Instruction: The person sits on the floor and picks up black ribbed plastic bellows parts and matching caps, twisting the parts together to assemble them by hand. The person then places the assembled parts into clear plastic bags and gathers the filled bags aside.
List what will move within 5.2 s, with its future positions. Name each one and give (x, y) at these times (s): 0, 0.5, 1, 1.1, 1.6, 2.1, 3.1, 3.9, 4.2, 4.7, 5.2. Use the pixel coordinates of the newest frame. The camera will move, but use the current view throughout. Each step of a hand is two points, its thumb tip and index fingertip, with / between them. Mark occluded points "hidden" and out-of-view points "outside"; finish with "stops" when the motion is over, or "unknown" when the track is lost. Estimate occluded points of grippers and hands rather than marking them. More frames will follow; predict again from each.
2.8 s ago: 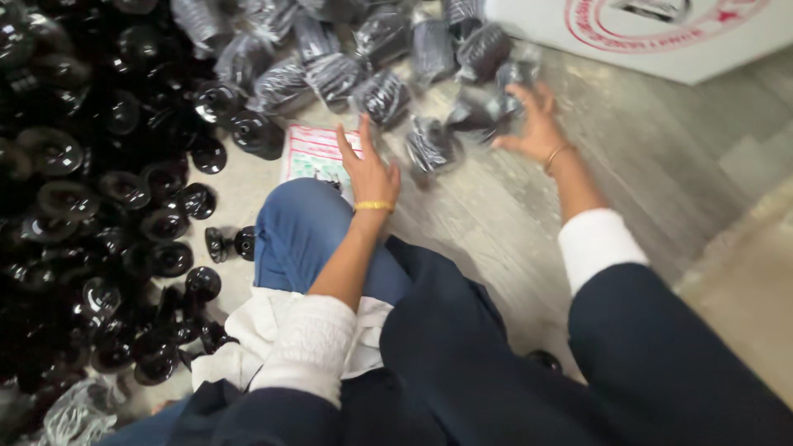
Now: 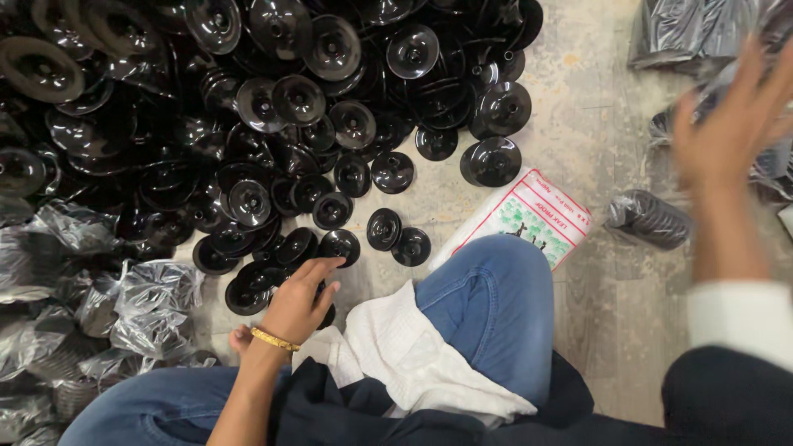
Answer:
white packet with red and green print: (527, 223) (527, 223) (527, 223) (527, 223) (527, 223) (527, 223) (532, 184) (630, 205) (658, 151) outside (608, 37)
clear bag of black ribbed parts: (649, 219) (707, 68) (699, 90) (697, 95) (697, 95) (697, 95) (697, 95) (697, 95) (697, 95) hidden hidden
left hand: (334, 286)/(340, 260) (331, 276)/(336, 253) (332, 272)/(338, 249) (334, 269)/(339, 247) (339, 252)/(341, 231) (314, 219)/(312, 203) (314, 214)/(311, 195) (322, 219)/(322, 201) (325, 235)/(324, 215) (321, 248)/(324, 229) (330, 246)/(332, 226)
right hand: (680, 103)/(744, 50) (656, 112)/(731, 71) unknown

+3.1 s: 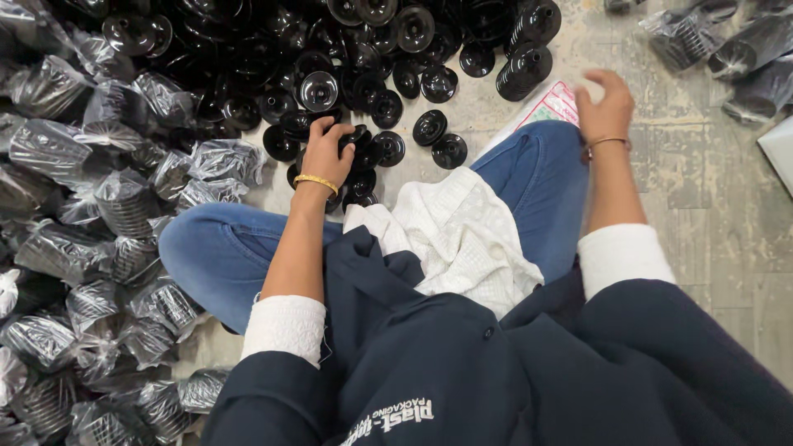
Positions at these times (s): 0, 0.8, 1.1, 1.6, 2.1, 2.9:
white packet with red and green print: (554, 108) (630, 159) (654, 108) outside (613, 2) outside
left hand: (352, 146)/(352, 128) (361, 149)/(362, 132) (361, 165)/(362, 146) (358, 175)/(361, 159) (367, 172)/(369, 154) (367, 173)/(370, 156)
right hand: (561, 81)/(576, 64) (644, 179)/(649, 182) (639, 137)/(641, 123) outside (640, 34)/(646, 14) (676, 2)/outside

